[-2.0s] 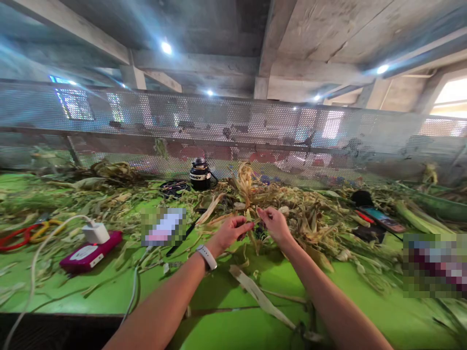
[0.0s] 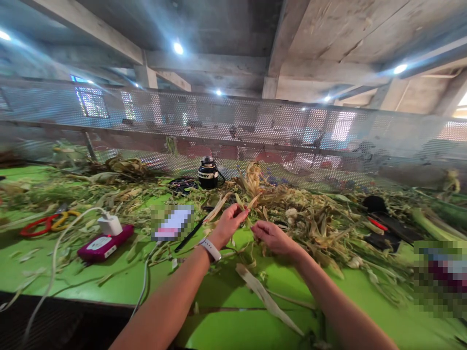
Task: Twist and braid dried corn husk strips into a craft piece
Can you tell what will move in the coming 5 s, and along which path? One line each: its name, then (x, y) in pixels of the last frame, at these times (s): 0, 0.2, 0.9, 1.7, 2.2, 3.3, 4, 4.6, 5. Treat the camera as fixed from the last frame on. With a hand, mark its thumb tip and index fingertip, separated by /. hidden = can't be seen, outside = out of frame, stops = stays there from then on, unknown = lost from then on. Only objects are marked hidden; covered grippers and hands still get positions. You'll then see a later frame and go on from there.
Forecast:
braided corn husk strips: (247, 211) (249, 211) (264, 226) (259, 222) (261, 222) (244, 211) (256, 215) stops
left hand: (252, 211)/(248, 215) (253, 213)/(249, 217) (269, 235)/(263, 243) (263, 224)/(257, 231) (264, 226)/(260, 232) (249, 210)/(247, 209) (261, 221)/(260, 216) (256, 216)/(252, 213) (252, 219)/(254, 214)
right hand: (251, 229)/(258, 239) (255, 229)/(262, 238) (261, 217)/(264, 220) (265, 211)/(270, 224) (268, 209)/(274, 223) (251, 226)/(251, 231) (263, 215)/(262, 220) (260, 216)/(260, 220) (258, 220)/(256, 222)

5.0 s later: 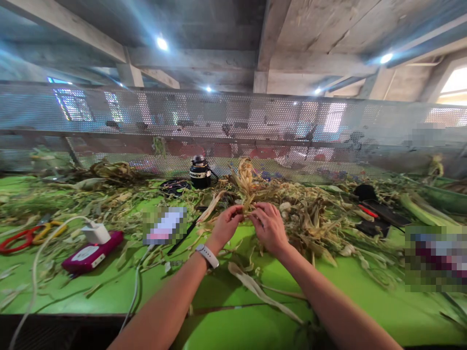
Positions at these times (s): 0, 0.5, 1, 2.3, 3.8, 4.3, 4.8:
braided corn husk strips: (246, 210) (250, 209) (241, 206) (250, 212) (250, 212) (251, 212) (253, 218)
left hand: (244, 216)/(247, 211) (250, 216)/(249, 211) (241, 207)/(237, 206) (250, 218)/(252, 216) (252, 218)/(248, 214) (254, 222)/(251, 216) (254, 226)/(257, 222)
right hand: (250, 216)/(249, 218) (254, 211)/(255, 215) (249, 219)/(248, 206) (256, 212)/(252, 210) (253, 213)/(255, 210) (253, 216)/(256, 207) (253, 215)/(256, 218)

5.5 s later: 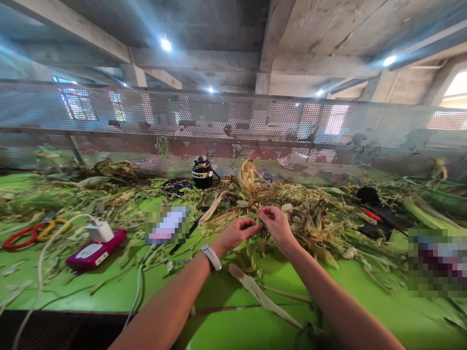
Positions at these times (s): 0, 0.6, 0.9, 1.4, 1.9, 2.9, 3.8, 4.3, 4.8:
left hand: (259, 228)/(259, 233) (264, 232)/(262, 240) (257, 221)/(256, 225) (254, 221)/(251, 222) (258, 222)/(250, 229) (258, 219)/(251, 230) (258, 221)/(248, 231) (262, 230)/(253, 240) (261, 226)/(257, 232)
right hand: (258, 211)/(260, 215) (257, 212)/(258, 217) (261, 206)/(263, 222) (256, 212)/(262, 225) (257, 212)/(259, 224) (260, 208)/(264, 220) (259, 214)/(258, 214) (253, 216)/(254, 221) (262, 209)/(260, 211)

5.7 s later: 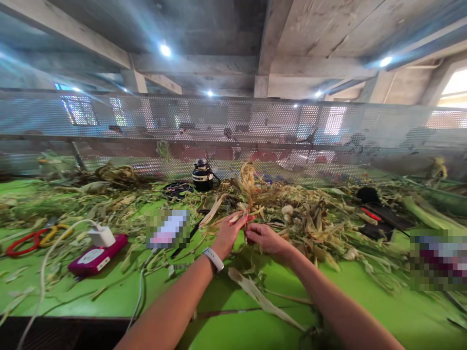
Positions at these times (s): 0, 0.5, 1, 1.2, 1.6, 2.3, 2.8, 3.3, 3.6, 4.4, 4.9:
braided corn husk strips: (246, 219) (251, 218) (253, 218) (255, 220) (255, 224) (256, 224) (252, 219) (252, 219) (250, 216) (227, 205) (243, 211)
long pale corn husk strip: (260, 298) (260, 298) (260, 298) (260, 298) (260, 298) (260, 298) (260, 298) (260, 298) (260, 298) (263, 229) (251, 234)
left hand: (250, 217)/(250, 213) (251, 217)/(249, 220) (253, 221)/(251, 223) (257, 225)/(256, 228) (259, 226)/(255, 233) (263, 234)/(255, 242) (255, 218)/(248, 232) (257, 226)/(251, 235) (252, 217)/(251, 221) (228, 201)/(229, 201) (247, 211)/(245, 205)
right hand: (243, 234)/(249, 241) (253, 216)/(258, 231) (258, 214)/(258, 225) (257, 214)/(256, 221) (259, 212)/(261, 221) (253, 218)/(252, 221) (258, 214)/(264, 226) (260, 211)/(264, 222) (258, 212)/(265, 225) (263, 217)/(267, 217) (245, 227)/(247, 230)

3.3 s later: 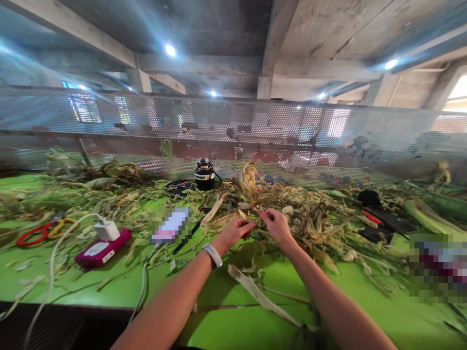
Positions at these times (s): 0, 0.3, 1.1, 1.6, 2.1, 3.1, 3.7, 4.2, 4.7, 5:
braided corn husk strips: (253, 218) (251, 216) (229, 204) (244, 210) (240, 208) (240, 208) (249, 215) (253, 216) (240, 210) (242, 211)
long pale corn husk strip: (260, 296) (260, 296) (263, 229) (251, 232) (251, 235) (251, 234) stops
left hand: (258, 225)/(251, 234) (252, 216)/(252, 220) (230, 200)/(231, 200) (248, 210)/(246, 204) (245, 209)/(243, 206) (244, 211)/(241, 205) (249, 222)/(255, 216) (256, 223)/(253, 219) (249, 216)/(243, 213) (248, 216)/(244, 214)
right hand: (261, 210)/(265, 221) (259, 211)/(265, 225) (264, 217)/(267, 216) (246, 225)/(248, 229) (249, 223)/(249, 226) (254, 218)/(253, 222) (258, 215)/(257, 218) (257, 217)/(257, 222) (263, 205)/(260, 194) (267, 197)/(260, 193)

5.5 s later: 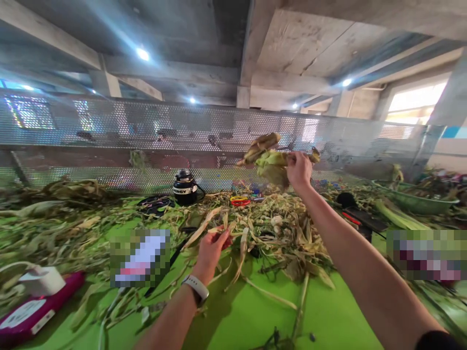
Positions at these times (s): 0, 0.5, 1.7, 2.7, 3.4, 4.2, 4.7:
braided corn husk strips: (225, 226) (227, 224) (232, 228) (237, 226) (237, 229) (235, 228) (233, 226)
bundle of dried corn husks: (271, 161) (247, 201) stops
left hand: (232, 231)/(229, 230) (233, 232)/(229, 229) (237, 236)/(236, 232) (236, 235)/(238, 228) (242, 239)/(239, 230) (240, 234)/(238, 228) (238, 233)/(236, 229)
right hand: (289, 160)/(285, 157) (239, 228)/(236, 228) (235, 237)/(236, 236) (243, 228)/(242, 233) (241, 232)/(240, 235) stops

